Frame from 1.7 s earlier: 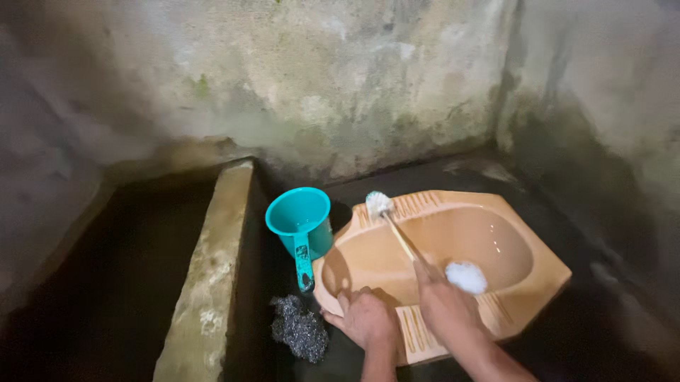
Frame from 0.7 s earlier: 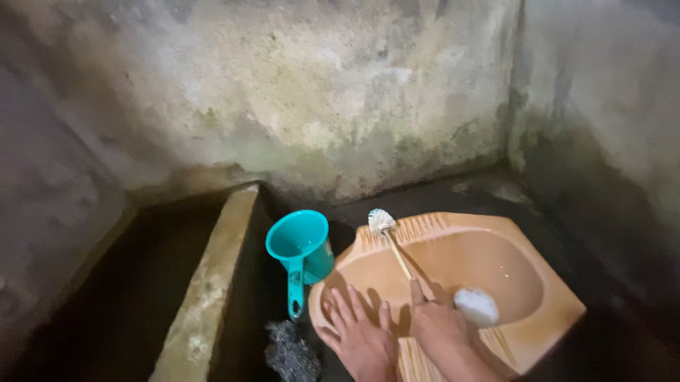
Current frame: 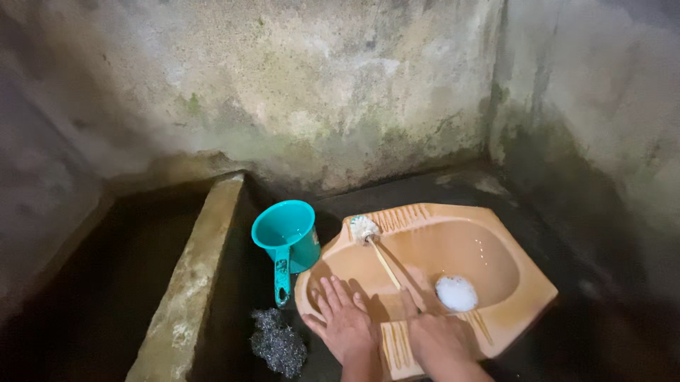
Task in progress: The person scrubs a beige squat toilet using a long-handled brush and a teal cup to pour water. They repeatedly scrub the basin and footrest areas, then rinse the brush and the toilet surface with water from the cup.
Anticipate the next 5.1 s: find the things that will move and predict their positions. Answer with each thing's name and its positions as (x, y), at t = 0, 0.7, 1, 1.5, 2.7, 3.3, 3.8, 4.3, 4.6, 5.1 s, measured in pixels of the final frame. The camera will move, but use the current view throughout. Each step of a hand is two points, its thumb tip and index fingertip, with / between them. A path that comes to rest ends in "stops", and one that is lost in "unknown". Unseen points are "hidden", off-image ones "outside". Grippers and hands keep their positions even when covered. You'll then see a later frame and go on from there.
long-handled toilet brush with white bristles: (382, 260) (383, 251) (375, 232) (395, 249) (406, 222) (424, 242) (409, 234) (430, 224) (435, 225) (443, 219)
left hand: (356, 296)/(331, 277) (353, 298)/(329, 281) (351, 299)/(327, 282) (349, 298)/(326, 282) (350, 297)/(326, 282) (352, 299)/(329, 283) (356, 298)/(329, 284) (385, 304)/(353, 286) (387, 310)/(356, 289) (391, 313)/(357, 289)
right hand: (423, 327)/(411, 288) (424, 309)/(412, 275) (403, 274)/(398, 250) (438, 305)/(426, 273) (433, 262)/(430, 247) (460, 300)/(451, 271) (437, 282)/(430, 255) (459, 275)/(454, 248) (464, 277)/(460, 251) (469, 267)/(463, 239)

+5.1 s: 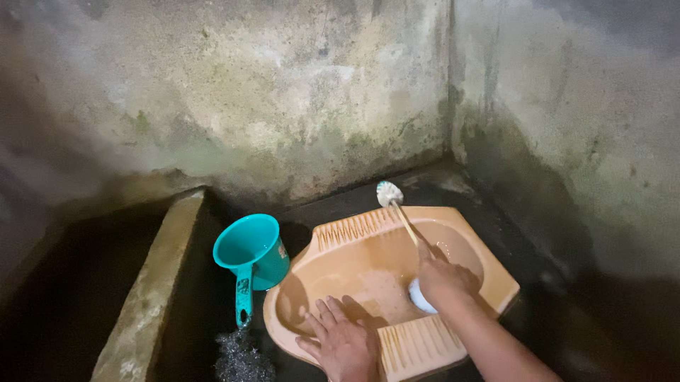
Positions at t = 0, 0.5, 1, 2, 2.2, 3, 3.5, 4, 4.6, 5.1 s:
long-handled toilet brush with white bristles: (406, 223) (409, 247) (371, 228) (357, 246) (362, 256) (350, 264) (328, 249) (322, 251) (333, 268) (325, 256)
right hand: (432, 269)/(427, 242) (445, 308)/(435, 276) (390, 278)/(388, 248) (389, 303)/(382, 269) (403, 320)/(391, 281) (391, 332)/(381, 294) (353, 302)/(351, 267) (348, 304)/(346, 268) (376, 324)/(364, 290) (351, 306)/(347, 268)

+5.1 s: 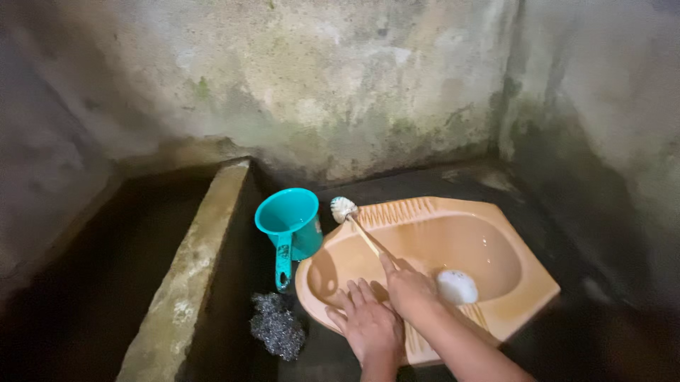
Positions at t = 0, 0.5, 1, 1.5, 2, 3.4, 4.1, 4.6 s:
long-handled toilet brush with white bristles: (365, 237) (383, 236) (391, 236) (384, 219) (410, 245) (384, 233) (366, 222) (374, 244)
right hand: (388, 288)/(386, 251) (421, 284)/(410, 254) (433, 293)/(420, 259) (412, 260)/(404, 236) (461, 306)/(443, 272) (417, 283)/(407, 251) (390, 266)/(386, 241) (413, 299)/(401, 265)

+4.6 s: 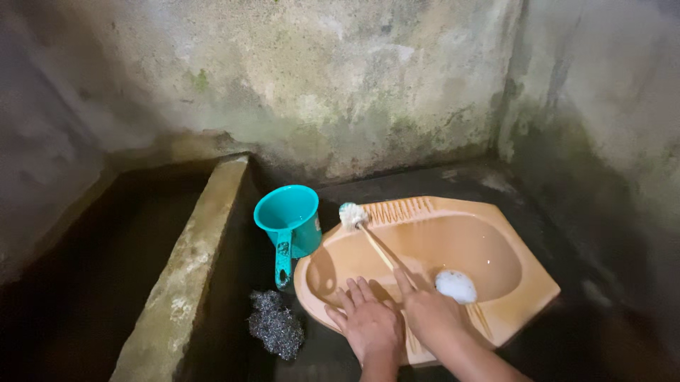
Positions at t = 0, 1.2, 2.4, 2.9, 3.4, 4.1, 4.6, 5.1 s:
long-handled toilet brush with white bristles: (376, 245) (387, 218) (416, 239) (409, 223) (411, 217) (426, 221) (437, 226) (428, 208)
right hand: (415, 301)/(403, 267) (413, 251)/(411, 237) (460, 302)/(449, 267) (433, 272)/(429, 248) (431, 254)/(431, 243) (452, 274)/(452, 247) (471, 285)/(463, 254) (447, 257)/(447, 235)

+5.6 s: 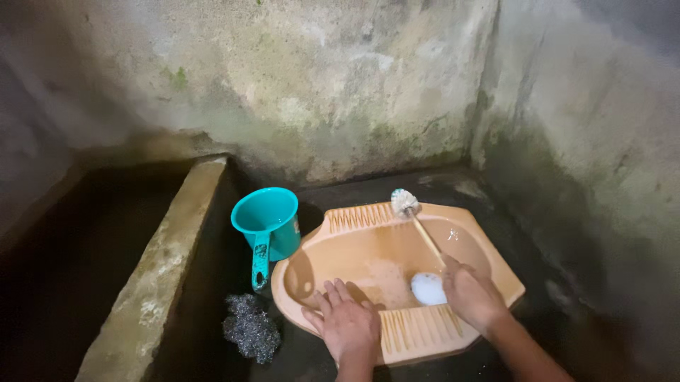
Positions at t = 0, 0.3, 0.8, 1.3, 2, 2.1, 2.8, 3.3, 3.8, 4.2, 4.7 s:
long-handled toilet brush with white bristles: (424, 232) (416, 237) (397, 217) (403, 233) (397, 243) (392, 237) (388, 244) (375, 226) (373, 230) (371, 235) (356, 219)
left hand: (360, 305)/(332, 282) (358, 305)/(331, 283) (359, 306)/(329, 284) (358, 306)/(331, 285) (357, 305)/(333, 288) (357, 306)/(336, 292) (359, 305)/(339, 295) (357, 303)/(337, 293) stops
right hand: (447, 279)/(445, 254) (441, 285)/(439, 260) (416, 267)/(412, 234) (432, 288)/(425, 258) (431, 305)/(420, 269) (419, 290)/(410, 256) (425, 304)/(411, 266) (398, 271)/(391, 243) (398, 280)/(391, 251) (396, 288)/(389, 256) (379, 264)/(372, 238)

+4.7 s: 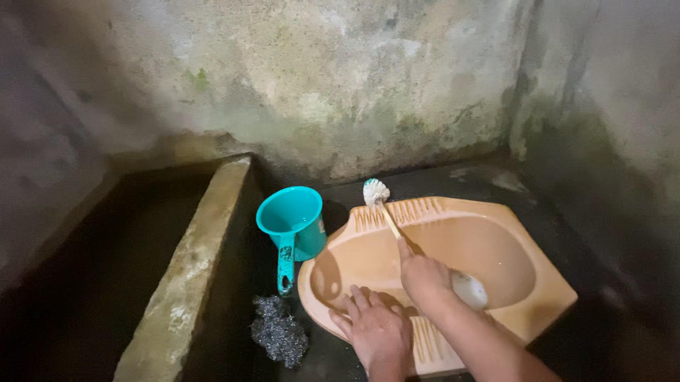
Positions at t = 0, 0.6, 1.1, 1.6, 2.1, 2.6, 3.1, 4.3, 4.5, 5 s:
long-handled toilet brush with white bristles: (389, 219) (392, 246) (384, 235) (377, 228) (386, 248) (369, 230) (378, 233) (367, 238) (372, 252) (364, 233)
left hand: (391, 308)/(369, 293) (393, 308)/(370, 294) (395, 308)/(371, 293) (391, 306)/(369, 291) (393, 307)/(371, 295) (390, 307)/(371, 293) (393, 303)/(373, 292) (391, 301)/(372, 287) (379, 299)/(361, 295) (361, 300)/(340, 283)
right hand: (415, 267)/(406, 238) (424, 312)/(415, 272) (406, 284)/(399, 249) (400, 295)/(396, 247) (427, 313)/(417, 274) (395, 282)/(388, 245) (404, 288)/(400, 250) (397, 289)/(387, 253) (418, 303)/(398, 268) (396, 275)/(384, 248)

